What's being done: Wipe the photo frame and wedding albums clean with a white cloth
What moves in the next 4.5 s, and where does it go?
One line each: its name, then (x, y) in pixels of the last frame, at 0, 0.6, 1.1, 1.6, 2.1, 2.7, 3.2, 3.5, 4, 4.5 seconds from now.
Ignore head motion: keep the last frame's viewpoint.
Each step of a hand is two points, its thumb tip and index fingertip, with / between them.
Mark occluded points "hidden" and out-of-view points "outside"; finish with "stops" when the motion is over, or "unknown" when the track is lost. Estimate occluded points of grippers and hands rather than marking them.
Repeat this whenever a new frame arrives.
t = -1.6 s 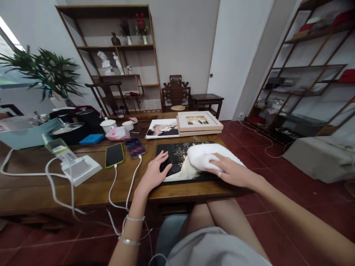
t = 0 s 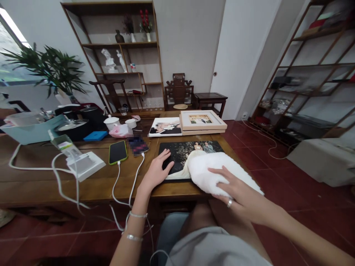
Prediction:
white fluffy cloth: (219, 171) (208, 146) (201, 151) (200, 166) (192, 140) (214, 153) (189, 152) (192, 164) (182, 140) (198, 139)
left hand: (174, 162)/(173, 154) (172, 161)/(172, 154) (172, 161)/(173, 153) (172, 161)/(173, 154) (172, 161)/(172, 154) (171, 161)/(173, 154) (166, 155)/(169, 148) (170, 156)/(170, 149) (174, 161)/(175, 155) (173, 162)/(174, 155)
right hand: (217, 195)/(214, 197) (199, 158)/(196, 156) (193, 163)/(189, 160) (193, 188)/(186, 186) (182, 148)/(180, 147) (207, 165)/(202, 164) (176, 169)/(175, 168) (187, 185)/(180, 186) (173, 147)/(173, 149) (193, 145)/(192, 146)

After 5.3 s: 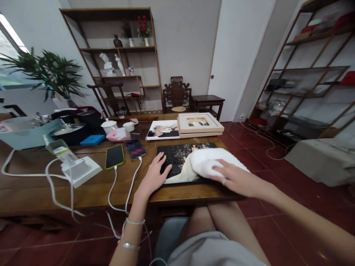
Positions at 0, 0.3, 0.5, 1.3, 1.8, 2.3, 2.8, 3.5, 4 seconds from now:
white fluffy cloth: (215, 162) (213, 143) (220, 155) (215, 146) (214, 161) (210, 154) (199, 147) (193, 160) (191, 154)
right hand: (213, 178)/(206, 175) (208, 149)/(205, 150) (216, 167)/(211, 166) (209, 153)/(207, 153) (210, 176)/(204, 176) (203, 167)/(198, 167) (193, 154)/(190, 155) (184, 175)/(181, 173) (180, 168)/(177, 164)

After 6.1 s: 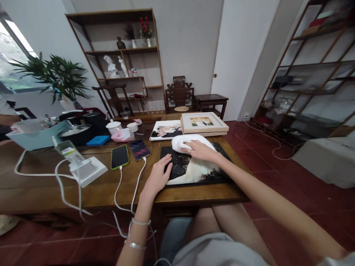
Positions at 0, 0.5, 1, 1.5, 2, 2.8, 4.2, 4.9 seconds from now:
white fluffy cloth: (191, 143) (222, 147) (226, 159) (225, 150) (221, 149) (220, 159) (213, 148) (203, 143)
right hand: (186, 150)/(182, 149) (216, 154)/(213, 154) (224, 171)/(220, 170) (220, 161)/(217, 161) (219, 160)/(214, 158) (218, 173)/(213, 173) (204, 158)/(200, 157) (194, 150)/(192, 150)

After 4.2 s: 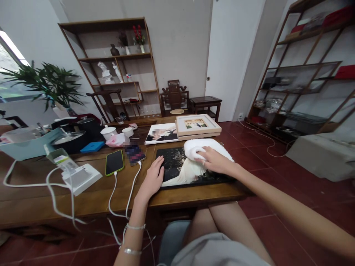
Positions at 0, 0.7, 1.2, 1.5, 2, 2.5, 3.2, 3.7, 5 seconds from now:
white fluffy cloth: (205, 149) (196, 145) (197, 170) (188, 146) (190, 171) (180, 145) (201, 150) (183, 165) (208, 144)
left hand: (163, 166)/(166, 159) (163, 166)/(165, 159) (163, 167)/(167, 158) (163, 166)/(166, 159) (162, 167)/(166, 158) (163, 167)/(166, 159) (163, 167)/(166, 159) (161, 161)/(160, 153) (166, 166)/(168, 161)
right hand: (197, 159)/(194, 158) (188, 152)/(186, 152) (192, 194)/(183, 192) (179, 155)/(176, 155) (182, 196)/(179, 196) (171, 153)/(170, 153) (193, 155)/(193, 158) (178, 189)/(172, 191) (202, 148)/(200, 149)

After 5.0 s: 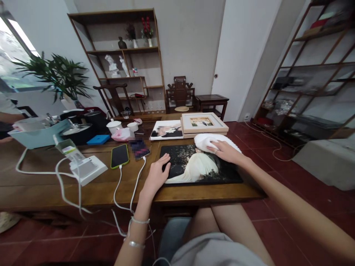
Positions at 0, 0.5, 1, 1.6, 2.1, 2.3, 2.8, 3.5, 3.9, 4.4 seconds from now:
white fluffy cloth: (214, 143) (234, 175) (216, 143) (235, 175) (213, 144) (215, 157) (203, 147) (201, 167) (191, 143) (193, 164)
right hand: (208, 147)/(206, 148) (234, 198)/(227, 197) (211, 146)/(209, 148) (230, 195)/(223, 193) (205, 150)/(204, 151) (207, 171)/(201, 169) (195, 155)/(192, 153) (195, 188)/(189, 187) (181, 152)/(179, 151) (187, 184)/(183, 183)

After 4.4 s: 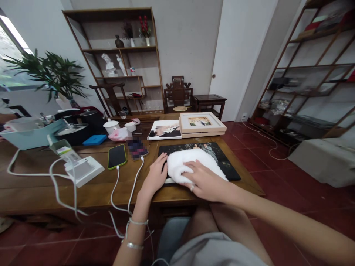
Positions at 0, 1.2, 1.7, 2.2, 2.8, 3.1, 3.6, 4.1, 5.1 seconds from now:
white fluffy cloth: (192, 164) (179, 143) (194, 142) (184, 153) (209, 161) (219, 143) (226, 170) (214, 143) (211, 145)
left hand: (167, 163)/(170, 156) (167, 163)/(170, 156) (167, 163)/(170, 156) (162, 159)/(163, 147) (168, 160)/(170, 156) stops
right hand: (186, 184)/(182, 183) (167, 148)/(168, 148) (186, 147)/(185, 147) (173, 168)/(170, 168) (209, 175)/(203, 176) (213, 147)/(210, 148) (223, 190)/(218, 190) (206, 149)/(204, 149) (203, 153)/(200, 154)

